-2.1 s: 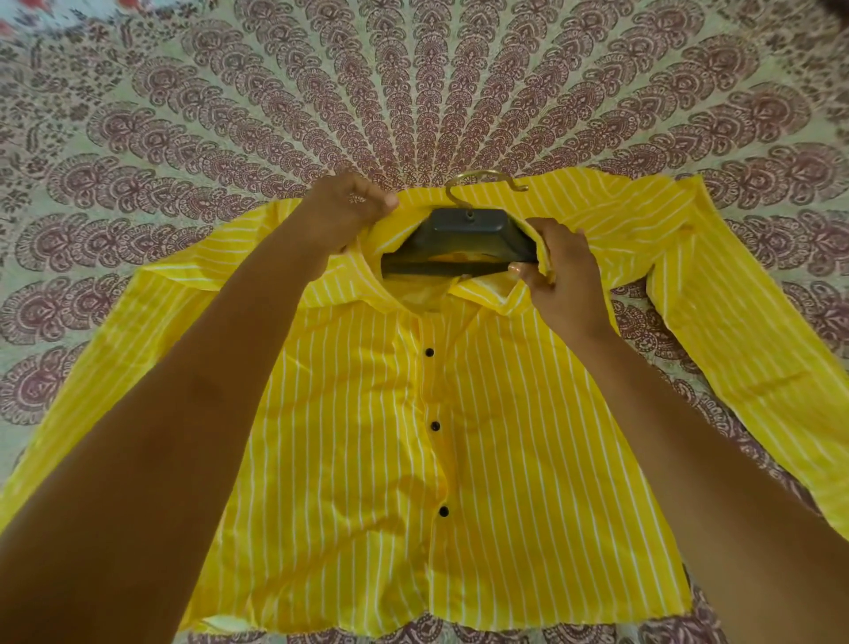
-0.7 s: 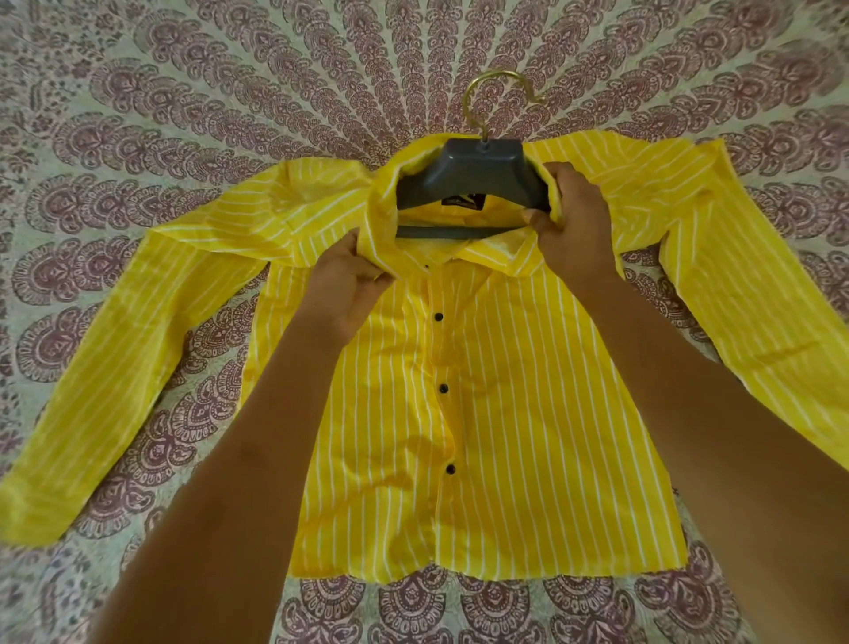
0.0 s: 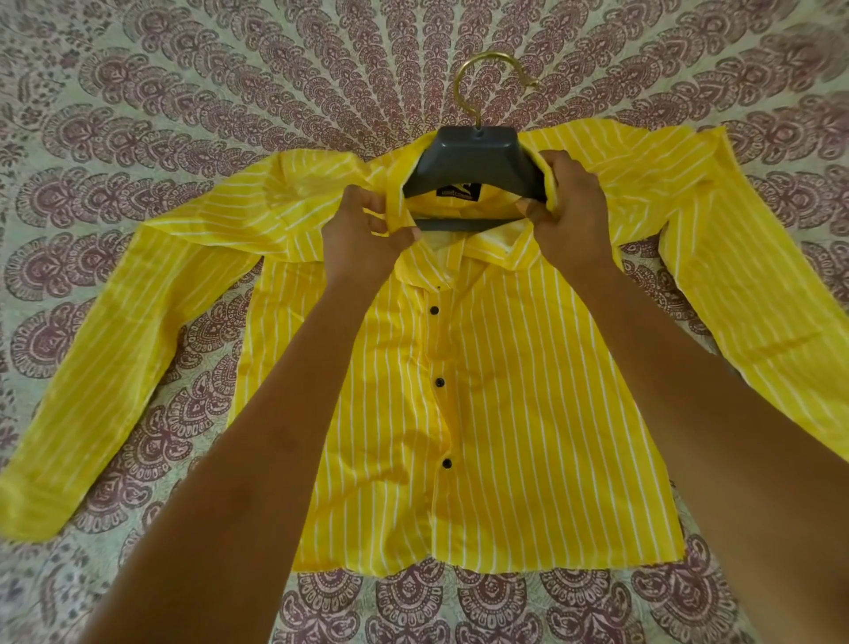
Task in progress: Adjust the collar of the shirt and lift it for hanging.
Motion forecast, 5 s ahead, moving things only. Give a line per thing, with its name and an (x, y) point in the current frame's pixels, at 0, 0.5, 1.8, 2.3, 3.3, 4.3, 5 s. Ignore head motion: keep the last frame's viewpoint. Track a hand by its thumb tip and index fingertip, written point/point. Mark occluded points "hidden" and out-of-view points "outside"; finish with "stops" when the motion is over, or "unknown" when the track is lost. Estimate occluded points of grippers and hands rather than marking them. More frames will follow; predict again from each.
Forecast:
left hand: (418, 228)/(389, 211) (416, 233)/(427, 207) unknown

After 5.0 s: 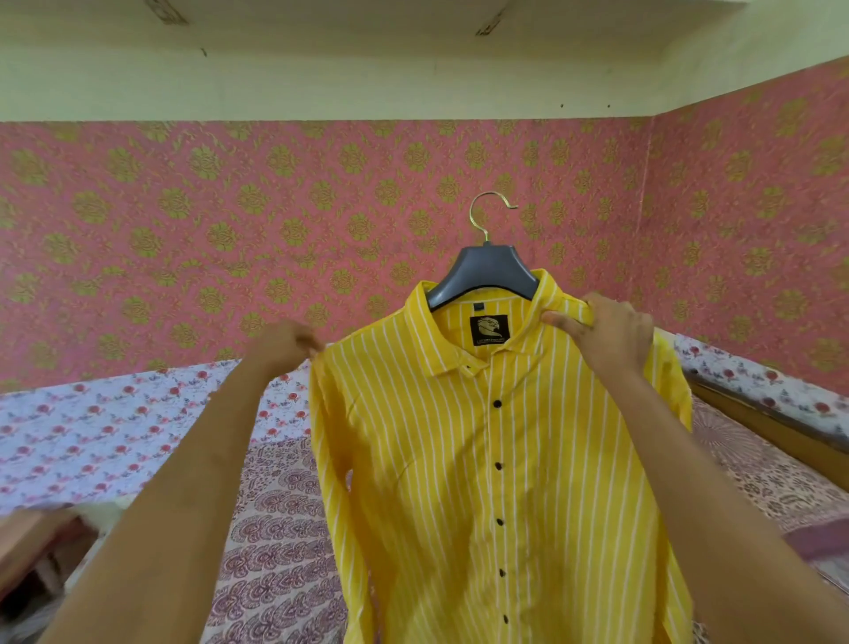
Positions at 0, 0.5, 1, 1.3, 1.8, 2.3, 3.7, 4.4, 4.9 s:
yellow striped shirt: (496, 471) (489, 467) (474, 465) (469, 471) (478, 458) (483, 461) (456, 489) (482, 471) (476, 465)
black hanger with metal hook: (487, 267) (479, 256) (468, 259) (475, 272) (446, 254) (474, 253) (455, 273) (494, 253) (490, 246)
left hand: (306, 347)/(319, 350) (400, 310)/(396, 301) (389, 304)/(388, 302) (394, 312)/(393, 311) (373, 311)/(377, 310) (397, 302)/(395, 298) (400, 293)/(396, 297) (422, 285)/(419, 292) (442, 286)/(407, 297)
right hand: (541, 314)/(588, 323) (530, 306)/(581, 301) (595, 307)/(593, 323) (600, 324)/(601, 336) (633, 332)/(617, 347) (593, 290)/(603, 275) (526, 327)/(587, 351) (571, 314)/(624, 347) (577, 309)/(607, 335)

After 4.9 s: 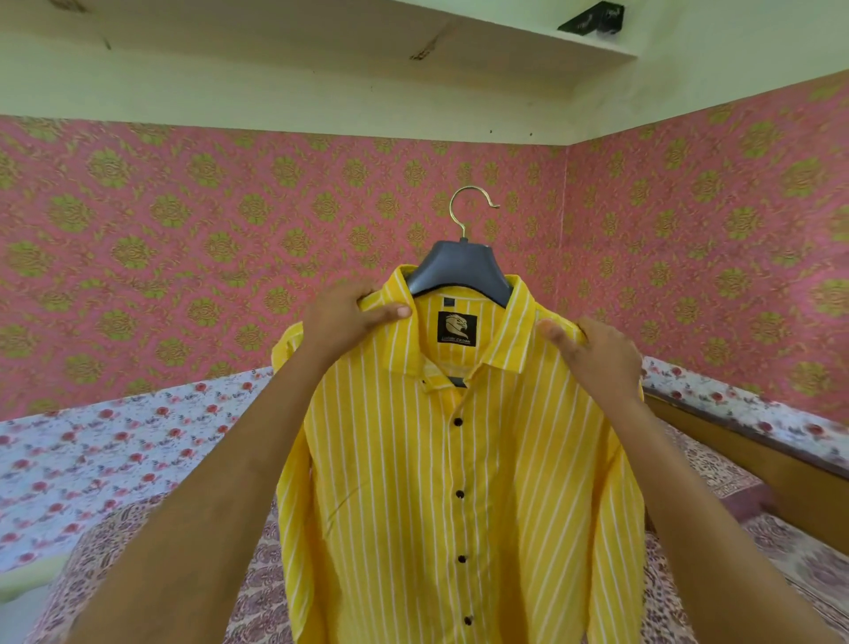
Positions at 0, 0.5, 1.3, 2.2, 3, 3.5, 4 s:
yellow striped shirt: (460, 489) (463, 500) outside hidden hidden hidden hidden
black hanger with metal hook: (460, 264) (474, 282) outside hidden hidden hidden hidden
left hand: (414, 305)/(374, 317) (414, 323)/(375, 331) outside unknown
right hand: (551, 324)/(571, 347) (515, 332)/(555, 346) outside unknown

